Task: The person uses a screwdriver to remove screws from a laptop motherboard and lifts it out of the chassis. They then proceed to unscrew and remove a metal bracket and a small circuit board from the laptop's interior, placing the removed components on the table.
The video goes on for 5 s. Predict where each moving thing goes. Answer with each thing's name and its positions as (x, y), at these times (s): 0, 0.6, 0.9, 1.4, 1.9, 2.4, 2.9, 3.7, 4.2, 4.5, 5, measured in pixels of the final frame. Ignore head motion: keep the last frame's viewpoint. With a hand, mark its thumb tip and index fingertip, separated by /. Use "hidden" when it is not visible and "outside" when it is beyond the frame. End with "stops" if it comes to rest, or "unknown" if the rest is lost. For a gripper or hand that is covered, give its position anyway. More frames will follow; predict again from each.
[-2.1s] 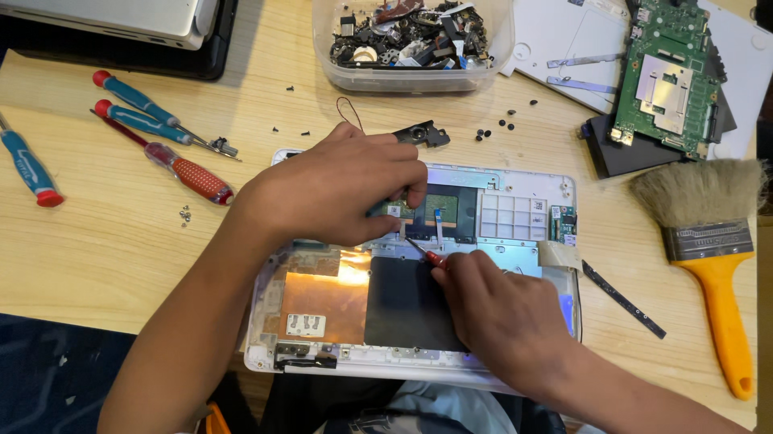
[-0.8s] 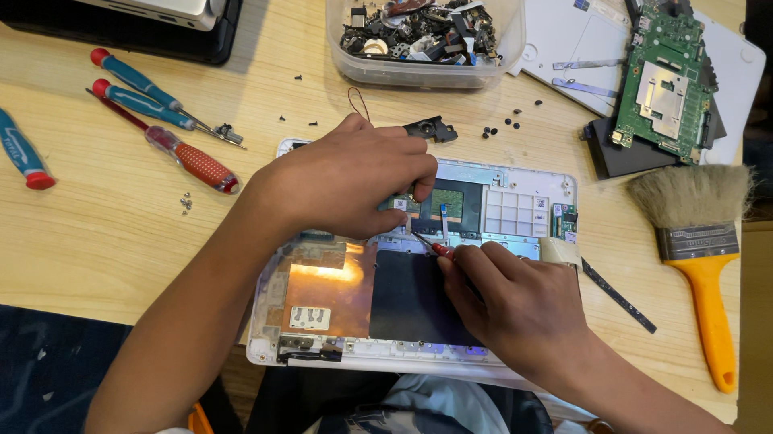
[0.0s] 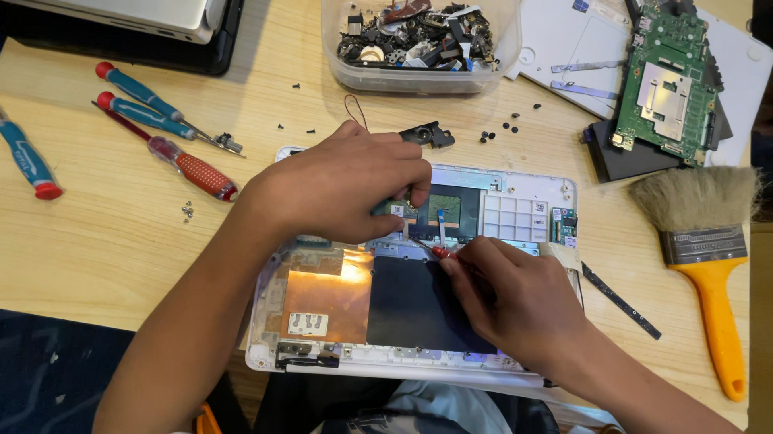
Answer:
small red precision screwdriver: (442, 252) (459, 235) (456, 232) (459, 230) (462, 232) (465, 229) (471, 232) stops
small grey ribbon cable piece: (406, 228) (406, 228) (406, 228) (406, 228) (406, 229) (405, 228) (408, 230) (412, 233) (415, 281) stops
left hand: (400, 227)/(405, 206) (399, 229)/(407, 206) (397, 224)/(407, 204) (395, 223)/(407, 211) (402, 213)/(400, 223) (409, 206)/(394, 208) (414, 212)/(388, 213) (406, 218)/(386, 224) (406, 256)/(402, 249) (422, 280)/(403, 249) (414, 253)/(412, 231)
right hand: (451, 265)/(463, 268) (446, 240)/(468, 258) (443, 234)/(459, 250) (447, 229)/(465, 245) (447, 234)/(467, 248) (451, 230)/(471, 244) (451, 234)/(472, 245) (448, 232)/(480, 246) (450, 231)/(479, 246) stops

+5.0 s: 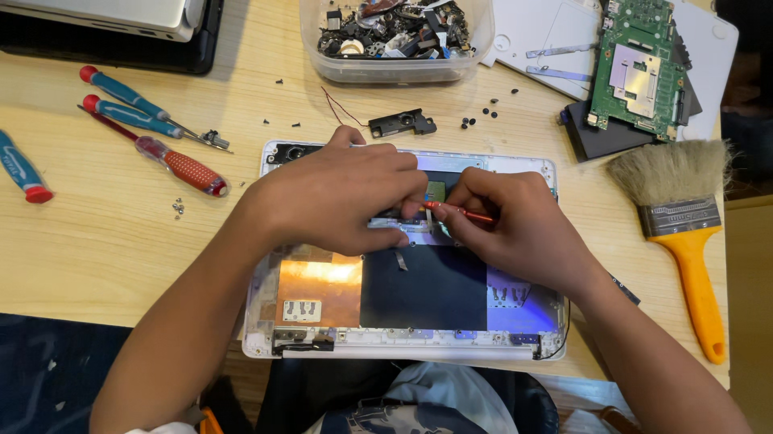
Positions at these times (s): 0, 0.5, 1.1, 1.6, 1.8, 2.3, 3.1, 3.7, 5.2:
small red precision screwdriver: (457, 211) (499, 187) (514, 218) (519, 218) (518, 213) (515, 219) (518, 208) (516, 205) (475, 240)
black touchpad with green circuit board: (432, 190) (425, 199) (439, 196) (438, 195) (437, 196) (440, 198) (408, 189) (454, 213) (426, 222)
left hand: (401, 237)/(397, 217) (422, 209)/(431, 197) (420, 208)/(410, 216) (412, 223)/(427, 211) (416, 231)/(427, 204) (433, 226)/(420, 208) (462, 222)/(433, 247) (461, 243)/(440, 214) (347, 195)/(380, 164)
right hand: (438, 212)/(461, 223) (482, 185)/(501, 199) (502, 223)/(532, 229) (505, 221)/(542, 231) (505, 217)/(526, 230) (504, 225)/(522, 236) (511, 211)/(538, 223) (515, 205)/(521, 216) (491, 240)/(502, 240)

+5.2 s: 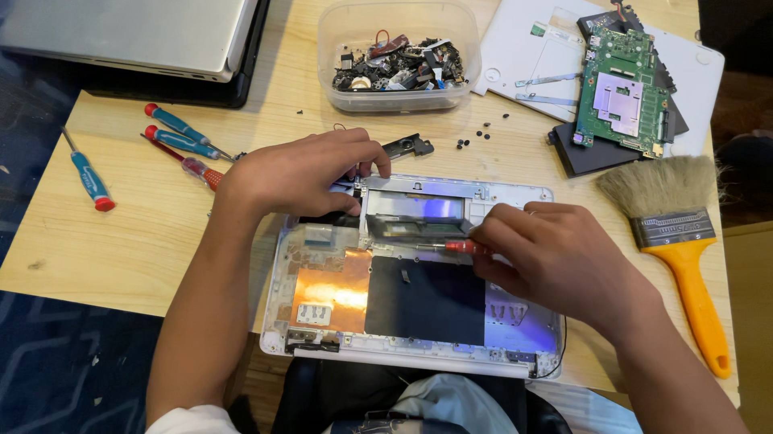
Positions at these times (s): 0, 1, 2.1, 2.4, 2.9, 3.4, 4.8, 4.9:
small red precision screwdriver: (461, 246) (667, 96) (606, 120) (589, 127) (533, 154) (523, 164) (511, 170) (511, 169)
black touchpad with green circuit board: (417, 229) (625, 50) (589, 82) (592, 89) stops
black speaker module with red wire: (407, 147) (407, 147) (407, 147) (407, 147) (407, 147) (407, 147) (428, 146) (429, 145)
left hand: (351, 208)/(380, 181) (357, 208)/(381, 178) (355, 213)/(364, 178) (354, 214)/(366, 178) (390, 203)/(389, 174) (403, 187)/(391, 172) (411, 179)/(410, 167) (407, 179)/(408, 168)
right hand: (476, 246)/(485, 246) (662, 92)/(670, 102) (604, 134)/(616, 123) (583, 138)/(595, 127) (536, 163)/(539, 160) (524, 174)/(531, 170) (517, 185)/(525, 175) (518, 183)/(529, 175)

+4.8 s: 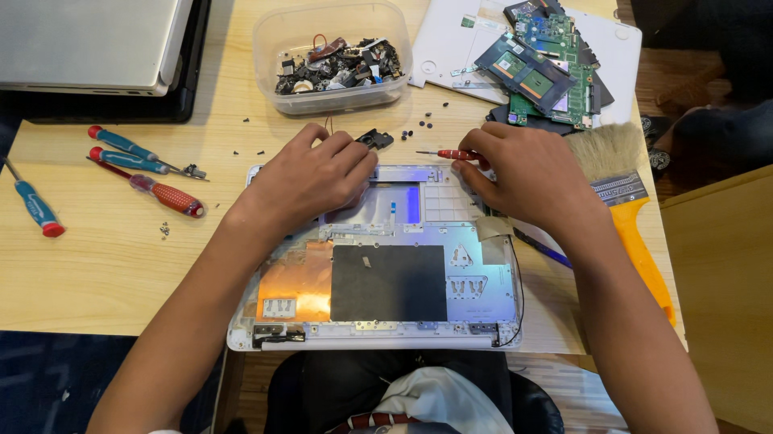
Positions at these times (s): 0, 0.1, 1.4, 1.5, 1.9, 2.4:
black speaker module with red wire: (374, 140) (375, 139) (377, 154) (378, 155) (369, 155) (364, 154)
left hand: (363, 174)/(361, 163) (359, 174)/(358, 163) (359, 184)/(357, 166) (361, 184)/(355, 164) (345, 158)/(340, 152) (335, 147)/(324, 146)

